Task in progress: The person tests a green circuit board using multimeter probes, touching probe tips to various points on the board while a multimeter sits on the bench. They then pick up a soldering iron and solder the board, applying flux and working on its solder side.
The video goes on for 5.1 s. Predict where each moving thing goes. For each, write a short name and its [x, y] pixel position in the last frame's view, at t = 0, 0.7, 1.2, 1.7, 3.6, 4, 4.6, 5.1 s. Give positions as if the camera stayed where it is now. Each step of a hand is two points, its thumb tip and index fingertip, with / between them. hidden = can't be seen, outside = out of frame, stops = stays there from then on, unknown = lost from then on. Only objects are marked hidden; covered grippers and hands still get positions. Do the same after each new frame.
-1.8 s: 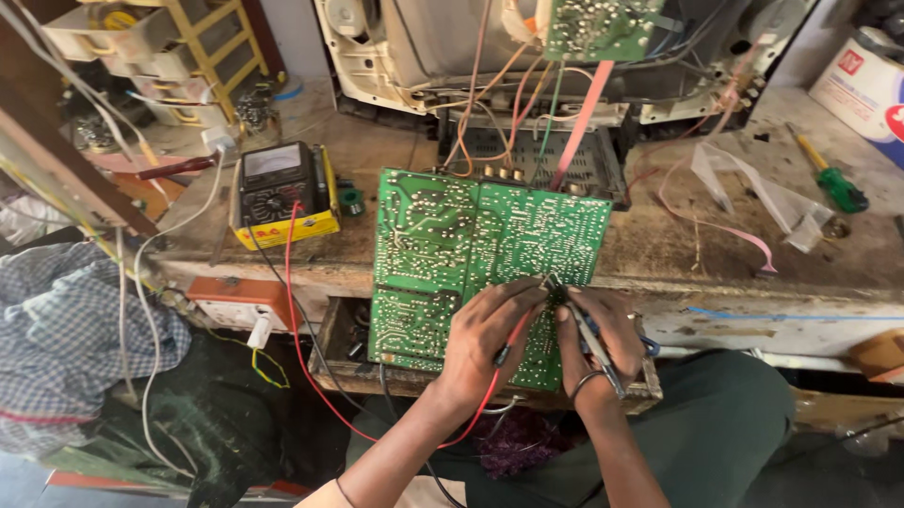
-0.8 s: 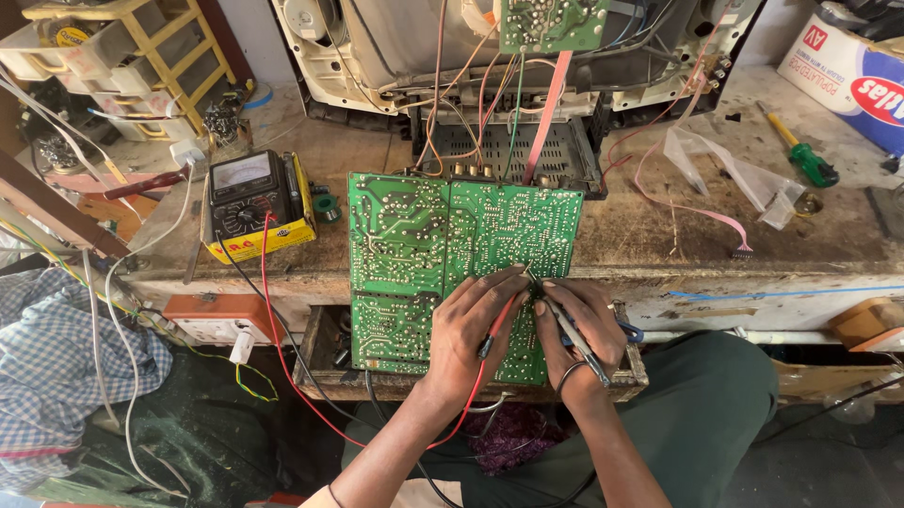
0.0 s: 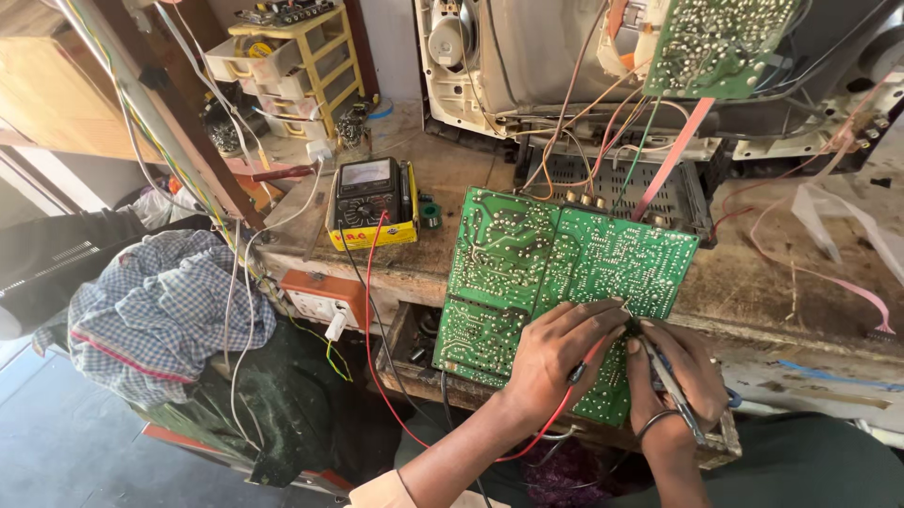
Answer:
black taped multimeter probe: [670, 382] [665, 383] [664, 381] [663, 380] [688, 390] [685, 390] [677, 394] [672, 393]
left hand: [603, 342]/[623, 316] [605, 332]/[614, 309] [604, 331]/[615, 309] [606, 331]/[616, 311] outside outside/[584, 489] [521, 501]/[553, 492] outside
right hand: [635, 340]/[647, 322] [633, 339]/[644, 324] [631, 338]/[641, 320] [634, 337]/[645, 320] [658, 353]/[673, 338] [650, 351]/[668, 337] [649, 354]/[665, 344] [642, 358]/[657, 342]

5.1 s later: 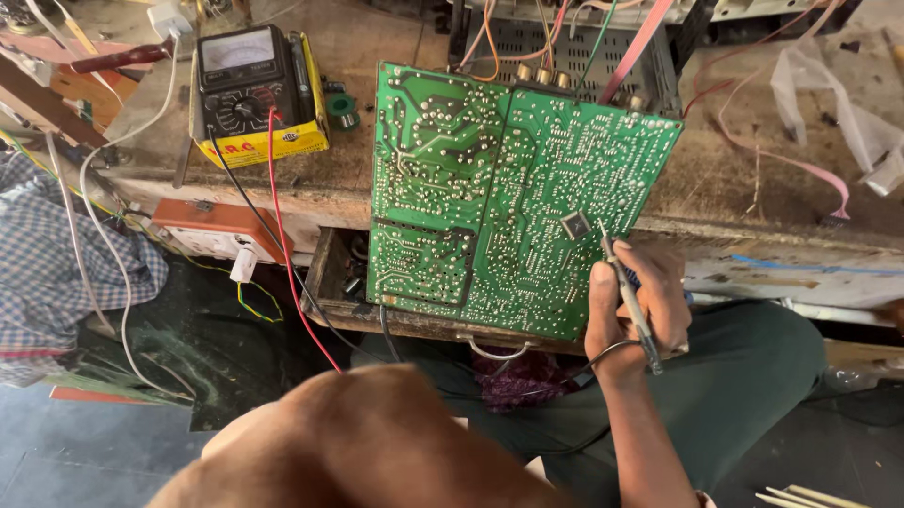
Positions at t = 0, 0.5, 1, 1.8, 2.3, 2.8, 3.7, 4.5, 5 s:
red multimeter probe: hidden [427, 436] [483, 356] [466, 340] [463, 329] [451, 307] [467, 313] [469, 300] [467, 269]
black taped multimeter probe: [631, 301] [610, 311] [604, 314] [574, 316] [580, 317] [669, 250] [659, 282] [618, 291] [602, 283]
left hand: [436, 482]/[465, 471] [489, 393]/[499, 368] [517, 335]/[525, 303] [497, 317]/[497, 294] [496, 305]/[496, 284] [488, 279]/[486, 255] [503, 286]/[500, 266] [500, 276]/[499, 252] [501, 249]/[504, 215]
right hand: [601, 266]/[618, 248] [582, 273]/[602, 257] [572, 277]/[590, 259] [547, 281]/[559, 272] [555, 279]/[568, 266] [632, 197]/[659, 180] [626, 239]/[639, 227] [587, 247]/[607, 229] [575, 245]/[580, 228]

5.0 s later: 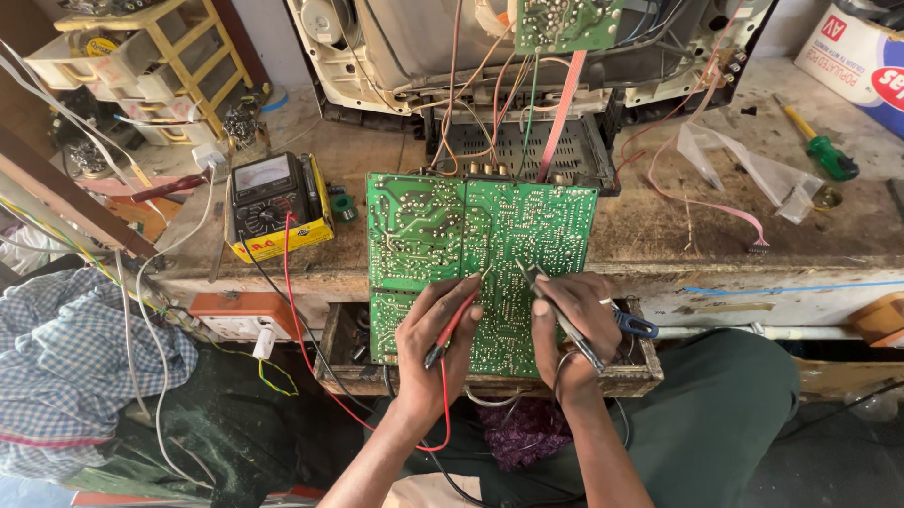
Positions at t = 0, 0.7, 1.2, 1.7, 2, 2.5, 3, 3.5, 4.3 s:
red multimeter probe: [452, 325] [462, 297] [461, 296] [461, 296] [463, 294] [465, 289] [463, 291] [461, 300] [463, 304]
black taped multimeter probe: [565, 323] [560, 318] [542, 321] [535, 316] [541, 318] [541, 311] stops
left hand: [479, 305]/[477, 276] [478, 280]/[478, 256] [479, 277]/[482, 255] [478, 276]/[481, 254] [478, 274]/[484, 250] [479, 270]/[483, 250] [477, 271]/[484, 251] [480, 280]/[482, 256] [479, 285]/[485, 259]
right hand: [539, 294]/[539, 279] [536, 295]/[539, 277] [518, 293]/[521, 271] [513, 295]/[516, 269] stops

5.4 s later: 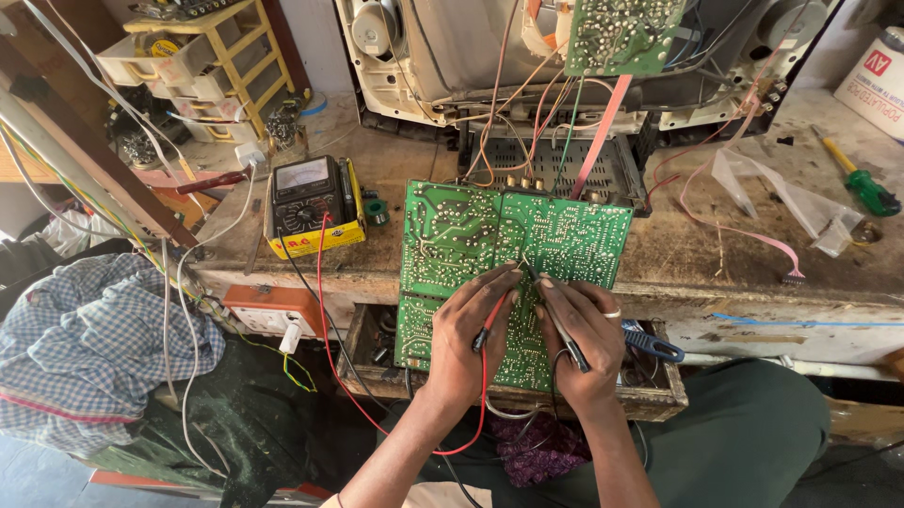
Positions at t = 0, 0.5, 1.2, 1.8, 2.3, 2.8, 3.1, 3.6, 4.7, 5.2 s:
red multimeter probe: [492, 315] [494, 315] [513, 369] outside outside outside outside outside outside outside
black taped multimeter probe: [561, 327] [563, 327] [582, 346] outside hidden hidden hidden hidden hidden hidden
blue-handled cutter: [651, 344] [651, 344] [651, 344] [651, 344] [651, 344] [651, 344] [651, 344] [648, 339] [632, 365] [632, 365]
left hand: [509, 296]/[517, 272] [510, 296]/[519, 271] [537, 343]/[536, 310] outside/[549, 497] outside outside outside outside outside outside
right hand: [540, 308]/[543, 281] [541, 307]/[546, 280] [561, 321]/[570, 304] outside/[571, 477] [600, 468]/[593, 449] [662, 426]/[661, 411] [662, 416]/[661, 401] [651, 378]/[639, 349] [600, 369]/[576, 341] [597, 369]/[591, 356]

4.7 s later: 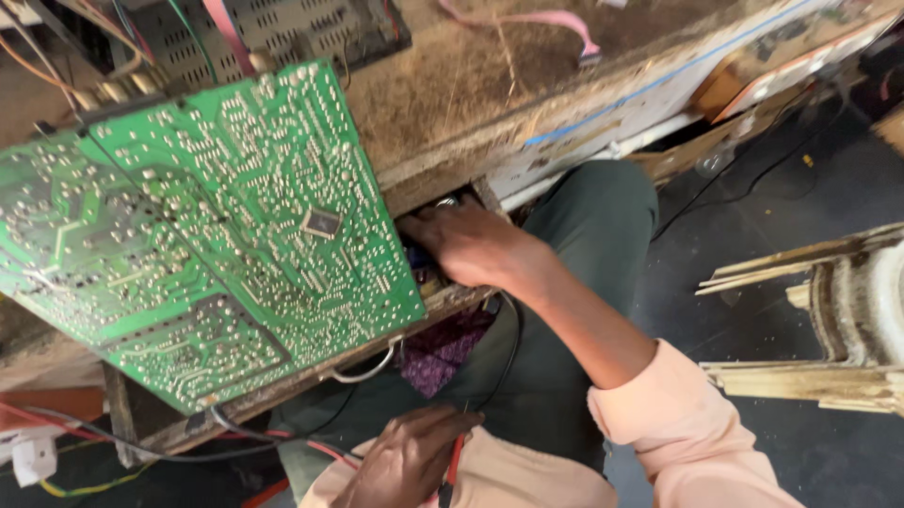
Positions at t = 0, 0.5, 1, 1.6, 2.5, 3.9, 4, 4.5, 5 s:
red multimeter probe: [453, 463] [457, 439] [460, 444] [439, 441] [284, 410] hidden hidden hidden hidden
small yellow brush: hidden hidden [434, 241] [440, 227] [351, 344] [318, 341] [311, 341] [305, 342] [327, 343]
left hand: [453, 447]/[471, 416] [457, 433]/[470, 411] [457, 434]/[472, 413] [436, 432]/[458, 399] [308, 348]/[322, 335] [312, 348]/[350, 330] [308, 344]/[349, 326] [308, 348]/[343, 327] [324, 347]/[362, 326]
right hand: [442, 244]/[407, 227] [444, 242]/[432, 231] [467, 249]/[450, 238] [460, 222]/[458, 207] [708, 118]/[705, 97] outside outside outside outside

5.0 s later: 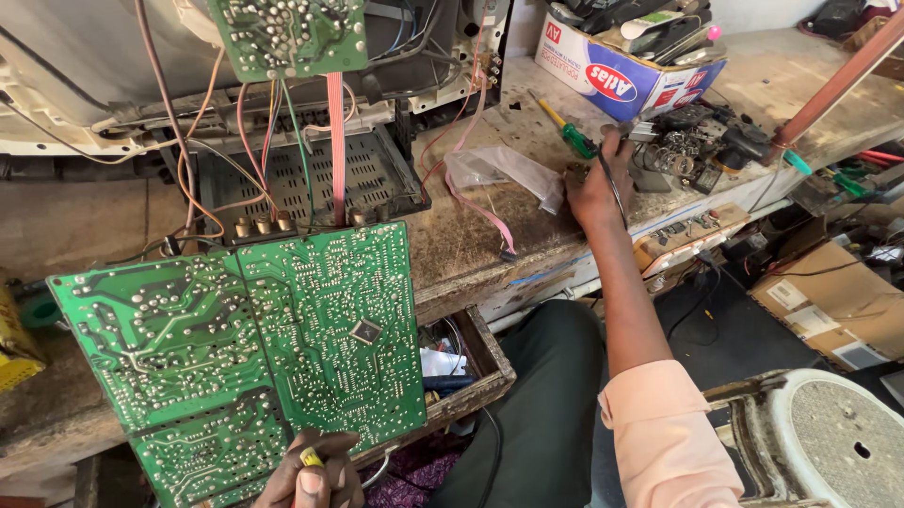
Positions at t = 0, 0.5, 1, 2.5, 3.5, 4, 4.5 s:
red multimeter probe: hidden hidden [300, 505] hidden outside outside [231, 482]
small yellow brush: [311, 459] [314, 455] [325, 464] [312, 435] [262, 386] [251, 376] [260, 359]
black-handled soldering iron: [616, 138] [641, 158] [609, 228] [631, 280] [572, 306] [465, 310] [440, 321]
small round flux tin: [576, 175] [565, 198] [523, 234] stops
left hand: [312, 462]/[346, 443] [315, 463]/[350, 438] [333, 459]/[347, 425] [315, 458]/[308, 425] [256, 416]/[256, 399] [243, 405]/[235, 390] [241, 393]/[244, 366]
right hand: [566, 173]/[603, 128] [542, 204]/[617, 160] [631, 235]/[627, 227] [655, 281]/[644, 286] [655, 318]/[605, 316] [494, 306]/[497, 294] [459, 319]/[466, 298]

